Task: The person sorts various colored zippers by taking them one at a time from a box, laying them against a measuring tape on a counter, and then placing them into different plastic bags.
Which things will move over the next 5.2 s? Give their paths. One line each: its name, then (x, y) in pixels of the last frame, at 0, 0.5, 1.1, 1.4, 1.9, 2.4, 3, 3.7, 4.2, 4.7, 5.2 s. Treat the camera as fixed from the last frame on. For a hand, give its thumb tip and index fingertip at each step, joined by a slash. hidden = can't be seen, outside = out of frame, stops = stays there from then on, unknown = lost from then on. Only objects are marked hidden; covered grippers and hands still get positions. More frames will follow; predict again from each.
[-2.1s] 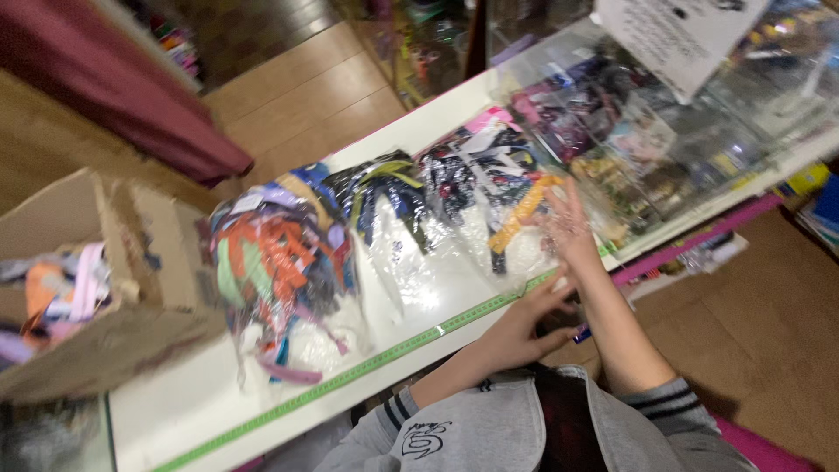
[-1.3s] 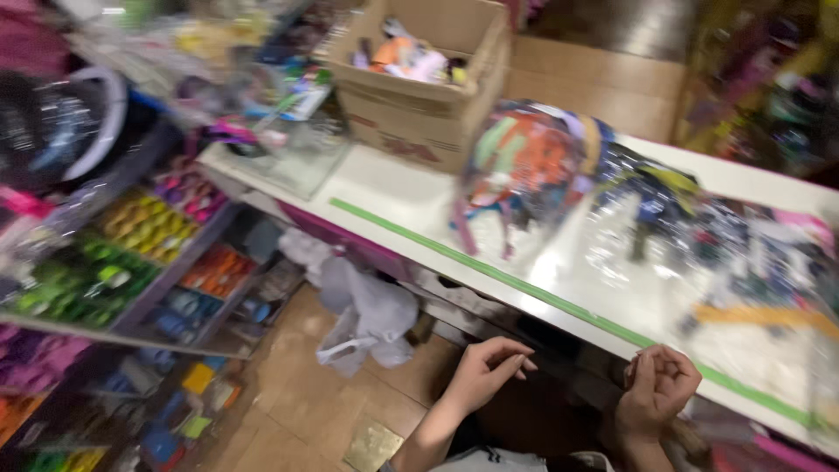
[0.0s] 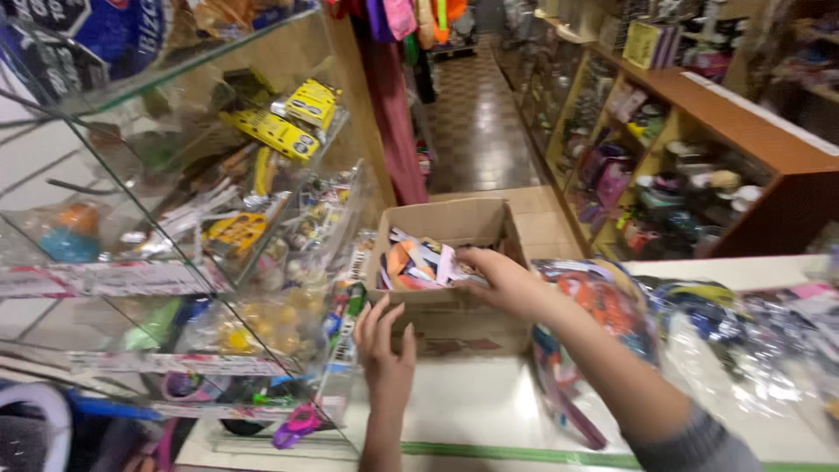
dark purple zipper: hidden hidden (400, 243) (414, 259) (488, 343) (459, 415) (454, 409) (459, 413) (456, 414) (468, 403) (625, 422)
left hand: (406, 326)/(402, 310) (406, 304)/(387, 270) (408, 301)/(377, 269) (417, 292)/(392, 257) (432, 374)/(429, 371) (414, 408)/(414, 414) (397, 437)/(388, 396) (398, 441)/(392, 401) (400, 439)/(394, 404) (429, 409)/(433, 408) (606, 454)/(608, 448)
right hand: (457, 284)/(452, 256) (383, 264)/(393, 261) (420, 221)/(429, 222) (431, 255)/(426, 241) (545, 316)/(553, 317) (524, 429)/(529, 425) (520, 425)/(514, 401) (525, 427)/(519, 405) (527, 424)/(522, 406) (509, 424)/(510, 416) (626, 445)/(630, 445)

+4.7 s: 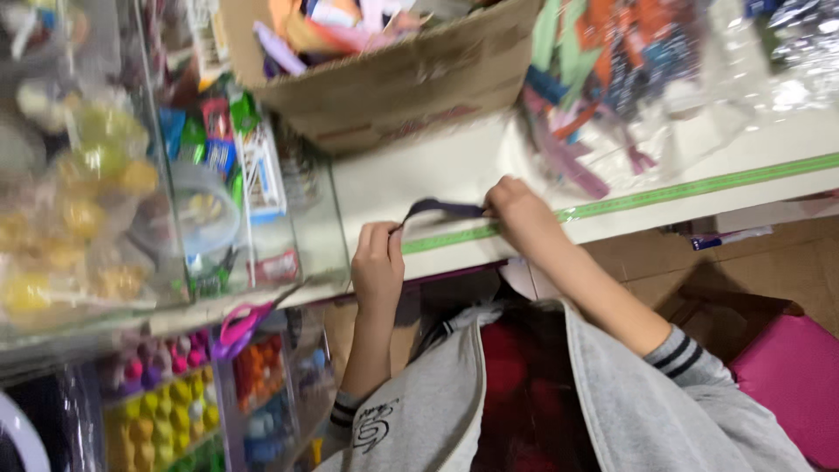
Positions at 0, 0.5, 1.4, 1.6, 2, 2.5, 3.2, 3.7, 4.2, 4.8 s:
dark purple zipper: (439, 206) (648, 195) hidden hidden hidden hidden hidden hidden hidden hidden
left hand: (394, 231)/(398, 228) (625, 246)/(625, 235) (406, 89)/(367, 28) (379, 84)/(370, 54) (377, 83)/(370, 56) outside outside outside (412, 45)/(422, 50) (407, 46)/(415, 44)
right hand: (491, 211)/(490, 203) (639, 216)/(644, 217) (650, 93)/(645, 85) (719, 145)/(685, 153) outside outside outside outside outside outside

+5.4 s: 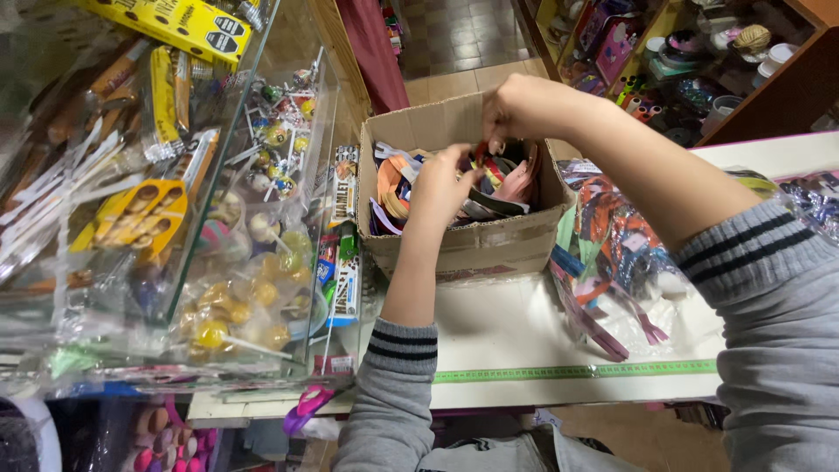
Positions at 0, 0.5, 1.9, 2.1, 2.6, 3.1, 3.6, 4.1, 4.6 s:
red zipper: (480, 152) (459, 169) (457, 352) (469, 366) (462, 366) (457, 368) (463, 373) stops
left hand: (482, 171)/(472, 148) (470, 179)/(459, 175) (441, 335)/(443, 337) (428, 357)/(428, 356) (390, 414)/(390, 372) (399, 411)/(402, 368) stops
right hand: (496, 141)/(492, 144) (489, 156)/(488, 154) (456, 343)/(469, 320) (468, 367)/(470, 351) (437, 371)/(433, 366) (435, 376)/(432, 371) (518, 369)/(512, 363) stops

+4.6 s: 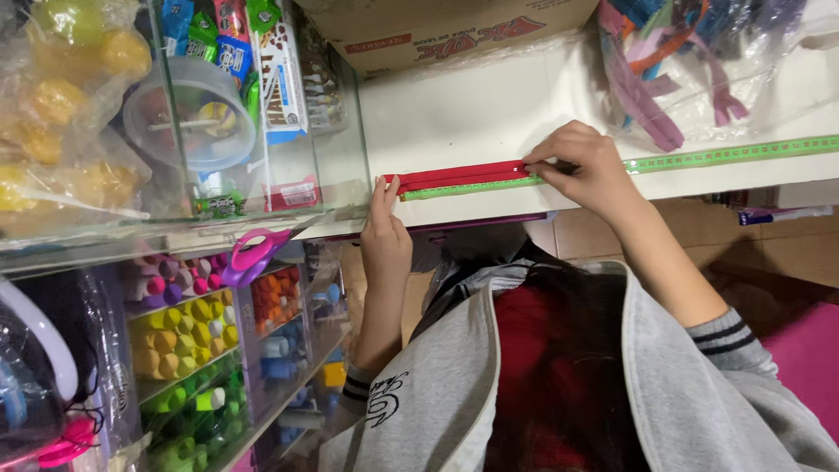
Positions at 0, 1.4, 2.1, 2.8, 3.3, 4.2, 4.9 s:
red zipper: (458, 176) (661, 164) outside outside outside hidden hidden
left hand: (386, 220)/(382, 179) (582, 180)/(595, 175) outside outside outside (709, 290)/(706, 276) outside
right hand: (530, 167)/(524, 163) (663, 195)/(657, 190) outside outside outside (723, 209)/(720, 209) outside

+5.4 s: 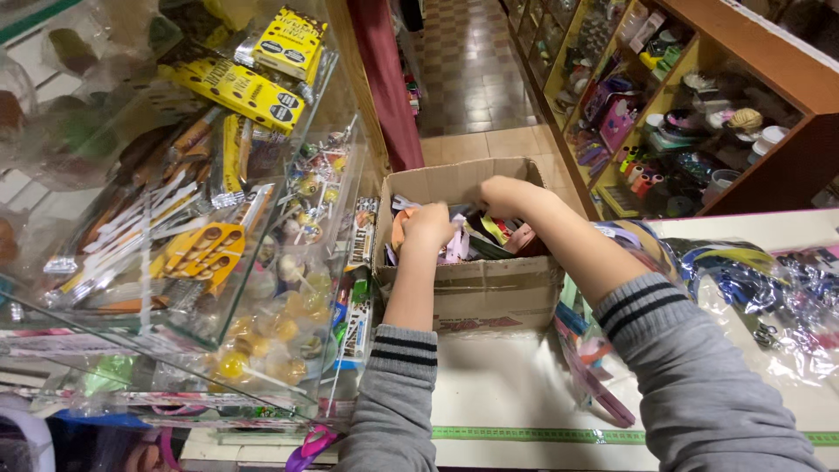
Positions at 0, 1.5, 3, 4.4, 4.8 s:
slate gray zipper: (461, 210) (456, 233) (463, 417) (477, 408) outside
left hand: (455, 226)/(445, 219) (455, 245)/(437, 225) (398, 458)/(407, 402) (449, 417)/(456, 413) outside
right hand: (492, 211)/(487, 213) (475, 272)/(469, 242) (523, 424)/(511, 407) (507, 417)/(505, 416) outside

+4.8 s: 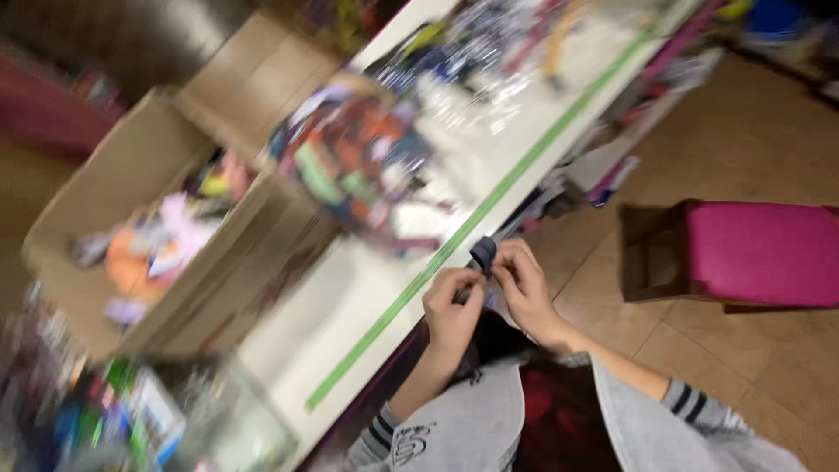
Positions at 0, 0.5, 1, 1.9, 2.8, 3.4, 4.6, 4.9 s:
slate gray zipper: (484, 254) (613, 154) (613, 38) hidden hidden hidden hidden hidden
pale lavender zipper: hidden hidden hidden hidden hidden hidden (150, 240) (65, 231)
left hand: (480, 278)/(480, 278) (615, 179)/(617, 175) (647, 78)/(642, 40) (607, 72)/(615, 55) (450, 307)/(445, 297) (129, 362)/(122, 348) (124, 267)/(123, 268) (123, 266)/(96, 260)
right hand: (495, 264)/(494, 267) (624, 177)/(620, 175) (624, 69)/(616, 58) (621, 55)/(626, 52) (508, 236)/(515, 260) (186, 280)/(164, 289) (133, 238)/(114, 226) (81, 250)/(43, 228)

